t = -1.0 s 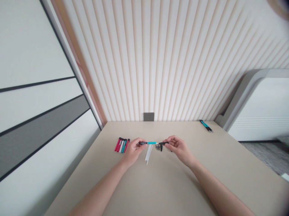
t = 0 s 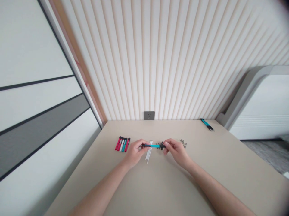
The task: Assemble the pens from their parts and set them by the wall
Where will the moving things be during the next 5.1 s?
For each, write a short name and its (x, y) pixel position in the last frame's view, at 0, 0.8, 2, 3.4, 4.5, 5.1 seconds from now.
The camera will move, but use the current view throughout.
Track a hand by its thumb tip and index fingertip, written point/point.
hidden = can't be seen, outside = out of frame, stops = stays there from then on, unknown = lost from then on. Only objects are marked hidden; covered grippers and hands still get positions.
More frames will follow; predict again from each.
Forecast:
black pen grip section: (163, 146) (163, 144) (162, 145) (162, 146) (167, 143) (170, 139)
left hand: (150, 148)/(150, 146) (149, 146)/(149, 144) (148, 146)/(149, 144) (149, 146)/(149, 144) (151, 147)/(152, 145) (154, 152)/(155, 151)
right hand: (166, 143)/(163, 146) (165, 146)/(165, 144) (165, 147)/(162, 146) (164, 146)/(162, 148) (166, 145)/(166, 138) (172, 141)/(173, 135)

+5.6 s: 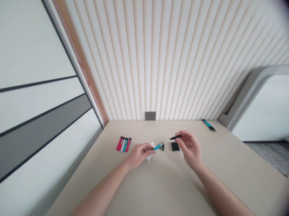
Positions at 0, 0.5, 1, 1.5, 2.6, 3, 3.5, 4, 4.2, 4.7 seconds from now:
teal pen barrel with refill: (156, 148) (150, 141) (151, 144) (152, 145) (152, 144) (152, 146) stops
black pen grip section: (176, 137) (171, 146) (167, 147) hidden hidden hidden hidden hidden hidden hidden
left hand: (154, 152)/(155, 151) (147, 144)/(148, 143) (147, 146)/(149, 145) (148, 146)/(149, 146) (148, 146)/(148, 144) (150, 149)/(149, 146) (151, 150)/(150, 148) (149, 146)/(148, 145) (150, 149)/(149, 147) (151, 149)/(152, 146)
right hand: (179, 140)/(180, 133) (170, 145)/(168, 147) (168, 150)/(168, 148) (166, 147)/(163, 148) (165, 146)/(164, 149) (164, 147)/(163, 150) (163, 147)/(164, 150) (164, 149)/(163, 151) (164, 149)/(163, 150) (162, 151)/(159, 153)

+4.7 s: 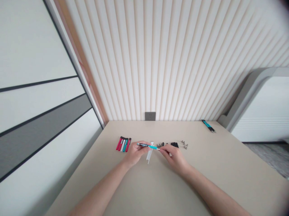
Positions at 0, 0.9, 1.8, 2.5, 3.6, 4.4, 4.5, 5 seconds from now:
small metal spring: hidden hidden hidden hidden (165, 140) (164, 142) (163, 142) (162, 146)
left hand: (151, 149)/(151, 146) (151, 151)/(152, 147) (148, 145)/(149, 144) (147, 144)/(147, 142) (147, 144)/(148, 142) (147, 144)/(147, 142) (147, 144)/(147, 142) (150, 148)/(150, 143)
right hand: (161, 151)/(159, 153) (162, 150)/(160, 152) (166, 145)/(163, 142) (160, 149)/(158, 147) (168, 142)/(169, 142) (167, 144)/(168, 143) (167, 144)/(168, 143) (162, 147)/(163, 148)

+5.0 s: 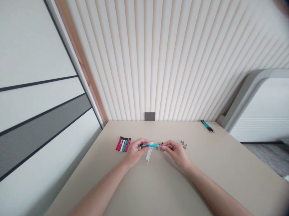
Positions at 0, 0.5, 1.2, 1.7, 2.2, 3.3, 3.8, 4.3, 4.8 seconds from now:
black pen grip section: hidden hidden (171, 146) (171, 139) (171, 140) (165, 148) (164, 147) (162, 149) (163, 150)
small metal spring: (162, 146) (163, 147) (163, 142) (162, 140) (162, 140) hidden hidden hidden hidden
left hand: (150, 148)/(150, 143) (151, 150)/(152, 147) (148, 145)/(148, 142) (147, 144)/(148, 141) (146, 143)/(147, 140) (151, 150)/(152, 148) stops
right hand: (162, 147)/(162, 148) (164, 146)/(164, 151) (169, 146)/(167, 146) (172, 140)/(169, 139) (172, 141)/(168, 140) (164, 150)/(162, 145) (164, 150)/(163, 148) (164, 148)/(162, 152) (165, 147)/(165, 159)

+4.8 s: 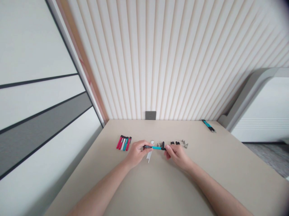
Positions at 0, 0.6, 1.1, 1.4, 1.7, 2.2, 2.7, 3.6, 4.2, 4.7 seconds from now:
teal pen barrel with refill: (154, 148) (154, 146) (154, 147) (153, 145) (154, 148) (154, 147) (152, 143) stops
black pen grip section: (164, 149) (165, 147) (164, 148) (164, 145) (164, 149) (163, 148) (162, 143) stops
left hand: (152, 149)/(153, 147) (152, 148)/(152, 146) (152, 149)/(153, 147) (152, 147)/(152, 145) (152, 149)/(153, 148) (152, 149)/(152, 147) (149, 145)/(149, 143) stops
right hand: (166, 146)/(166, 158) (168, 143)/(169, 155) (168, 145)/(168, 156) (165, 149)/(164, 145) (167, 146)/(170, 160) (165, 149)/(166, 155) (183, 138)/(183, 137) (171, 141)/(168, 140) (168, 143)/(165, 142) (167, 145)/(166, 141)

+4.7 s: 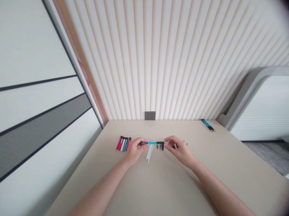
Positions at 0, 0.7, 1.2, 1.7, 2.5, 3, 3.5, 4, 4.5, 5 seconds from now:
teal pen barrel with refill: (151, 143) (152, 145) (153, 146) (152, 145) (158, 155) (157, 154) (157, 154) (152, 144) (149, 140) (169, 123)
black pen grip section: (160, 143) (161, 146) (162, 149) (155, 156) (158, 168) (156, 167) (157, 168) (155, 154) (159, 146) (176, 129)
silver cone pen tip: (166, 143) (166, 146) hidden hidden (157, 176) (156, 175) (157, 175) hidden hidden hidden
left hand: (149, 145)/(149, 143) (149, 146)/(149, 144) (150, 147)/(150, 145) (153, 144)/(150, 134) (159, 156)/(153, 136) (158, 155)/(154, 137) (158, 156)/(154, 137) (153, 146)/(150, 134) (148, 139)/(148, 134) (150, 146)/(153, 143)
right hand: (166, 145)/(165, 141) (166, 145)/(166, 150) (166, 148)/(170, 162) (156, 161)/(158, 174) (158, 161)/(157, 140) (157, 159)/(158, 138) (157, 160)/(156, 141) (155, 159)/(153, 142) (161, 149)/(157, 147) (180, 131)/(178, 131)

